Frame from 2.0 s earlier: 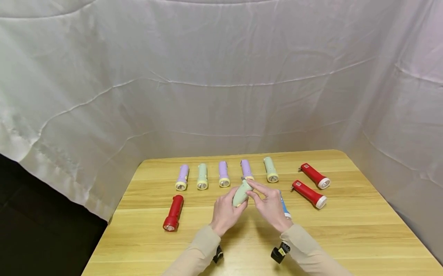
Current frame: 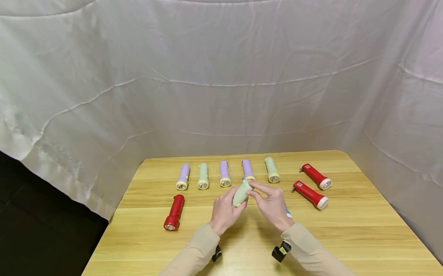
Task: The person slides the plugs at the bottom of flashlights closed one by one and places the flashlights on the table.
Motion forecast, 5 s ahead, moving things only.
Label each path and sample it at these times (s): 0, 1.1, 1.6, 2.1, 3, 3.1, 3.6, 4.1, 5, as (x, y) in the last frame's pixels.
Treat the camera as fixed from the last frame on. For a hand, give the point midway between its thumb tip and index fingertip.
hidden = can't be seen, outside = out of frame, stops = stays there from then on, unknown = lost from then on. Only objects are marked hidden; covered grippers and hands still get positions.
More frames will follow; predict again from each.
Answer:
pale green flashlight: (239, 196) (239, 196) (238, 195) (240, 196) (241, 199) (241, 199) (241, 201) (239, 208) (216, 206)
left hand: (246, 194) (245, 193) (244, 193) (246, 194) (247, 199) (246, 199) (247, 199) (246, 204) (222, 204)
right hand: (249, 187) (249, 186) (248, 186) (250, 186) (251, 189) (251, 189) (253, 191) (250, 194) (258, 199)

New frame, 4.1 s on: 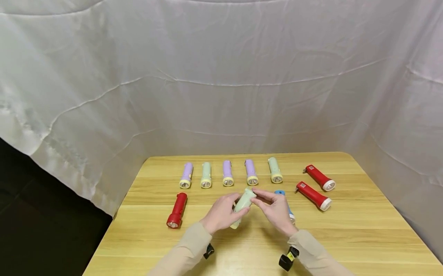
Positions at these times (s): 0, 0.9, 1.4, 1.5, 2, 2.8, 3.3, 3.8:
pale green flashlight: (242, 208) (219, 205) (208, 210) (207, 211) (210, 211) (206, 211) stops
left hand: (249, 204) (224, 204) (212, 206) (211, 206) (212, 210) (210, 209) (208, 207) (208, 200)
right hand: (253, 194) (260, 199) (259, 202) (259, 202) (259, 203) (258, 203) (259, 203) (264, 202)

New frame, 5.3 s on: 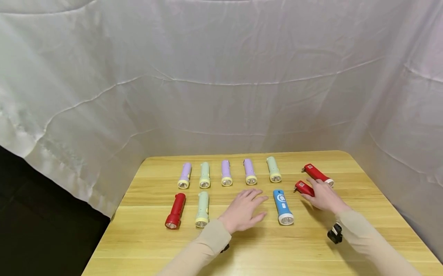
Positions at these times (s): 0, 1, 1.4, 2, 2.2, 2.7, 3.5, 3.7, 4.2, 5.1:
red flashlight with white rim: (311, 194) (311, 195) (311, 197) (304, 192) (297, 192) (279, 196) (266, 202) (266, 202) (264, 203) (263, 204)
left hand: (268, 204) (271, 207) (270, 207) (267, 202) (264, 198) (255, 185) (254, 187) (254, 188) (253, 190) (252, 193)
right hand: (305, 187) (308, 196) (308, 198) (299, 191) (292, 191) (273, 195) (262, 203) stops

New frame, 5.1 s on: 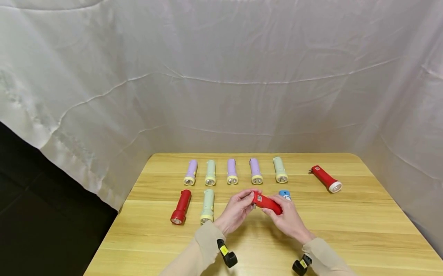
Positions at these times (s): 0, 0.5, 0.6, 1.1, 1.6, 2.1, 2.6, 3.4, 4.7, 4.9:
red flashlight with white rim: (268, 204) (266, 205) (266, 205) (264, 205) (264, 206) (264, 208) (265, 208) (261, 208) (240, 207) (234, 204)
left hand: (257, 192) (256, 192) (256, 192) (254, 190) (253, 189) (254, 193) (255, 195) (252, 191) (229, 184) (221, 188)
right hand: (265, 204) (263, 206) (263, 206) (261, 207) (262, 209) (263, 209) (264, 209) (258, 212) (239, 212) (233, 208)

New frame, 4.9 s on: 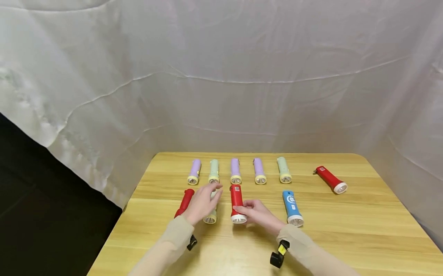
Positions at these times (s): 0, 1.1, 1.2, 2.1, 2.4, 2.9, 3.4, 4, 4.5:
left hand: (224, 187) (221, 195) (222, 195) (227, 195) (234, 194) (251, 189) (274, 194) (292, 199) (296, 199)
right hand: (236, 208) (237, 206) (238, 206) (240, 205) (244, 208) (268, 198) (312, 187) (327, 178) (319, 178)

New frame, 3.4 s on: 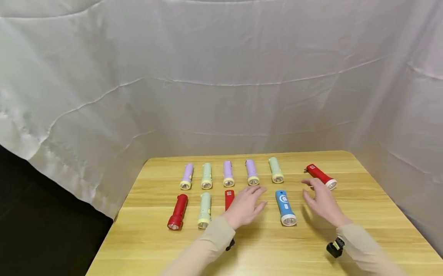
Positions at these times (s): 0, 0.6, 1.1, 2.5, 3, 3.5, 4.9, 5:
red flashlight with white rim: (321, 176) (320, 177) (320, 177) (320, 182) (321, 186) (318, 187) (284, 184) (283, 184)
left hand: (267, 195) (284, 198) (289, 198) (290, 199) (288, 199) (285, 199) (260, 186) (258, 185)
right hand: (303, 186) (318, 176) (310, 176) (310, 189) (312, 190) (310, 189) (287, 177) (285, 177)

